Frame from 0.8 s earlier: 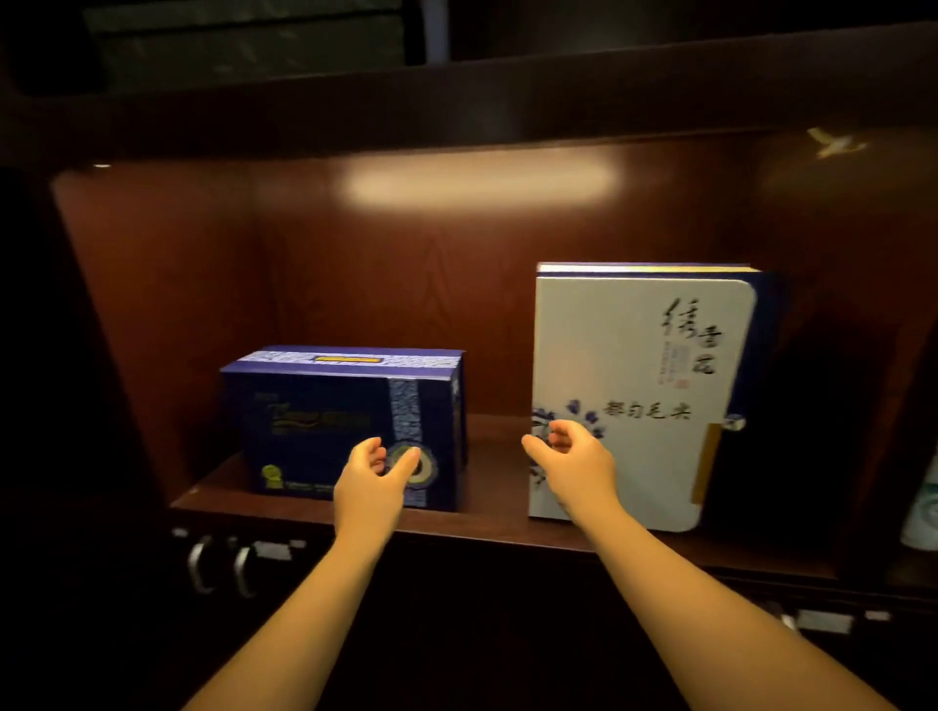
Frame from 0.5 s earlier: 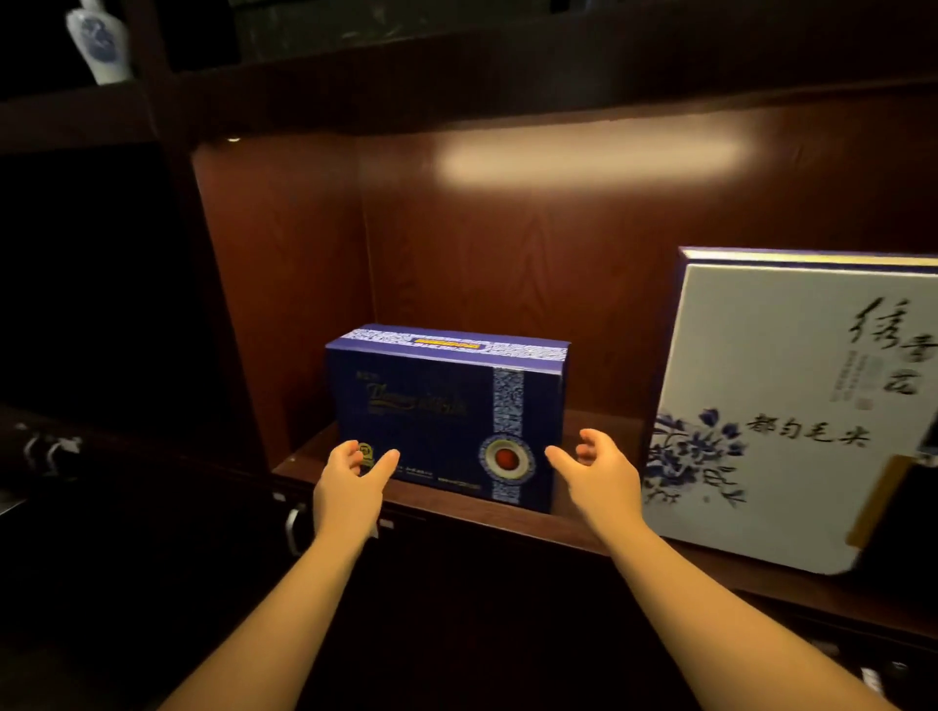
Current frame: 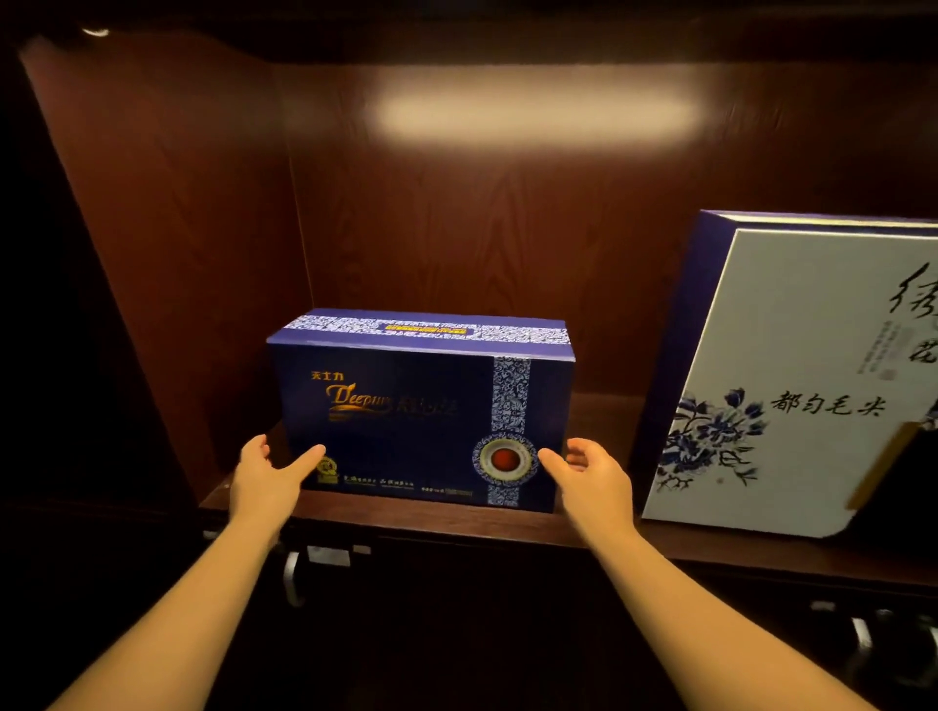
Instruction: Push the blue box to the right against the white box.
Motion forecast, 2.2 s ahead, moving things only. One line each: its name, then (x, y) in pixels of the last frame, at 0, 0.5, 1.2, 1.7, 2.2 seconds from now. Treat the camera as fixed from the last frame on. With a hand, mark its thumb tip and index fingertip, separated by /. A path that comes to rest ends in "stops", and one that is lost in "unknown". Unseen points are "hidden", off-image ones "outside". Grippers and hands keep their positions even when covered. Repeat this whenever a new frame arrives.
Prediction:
dark blue tea box: (422, 415) (411, 410) (458, 412) (503, 415) (502, 415)
left hand: (322, 447)/(261, 436) (334, 454)/(292, 427) (377, 450)/(326, 426) (416, 453)/(375, 426) (414, 453)/(373, 429)
right hand: (543, 448)/(566, 440) (537, 442)/(552, 442) (598, 402)/(614, 395) (619, 391)/(645, 353) (628, 391)/(644, 350)

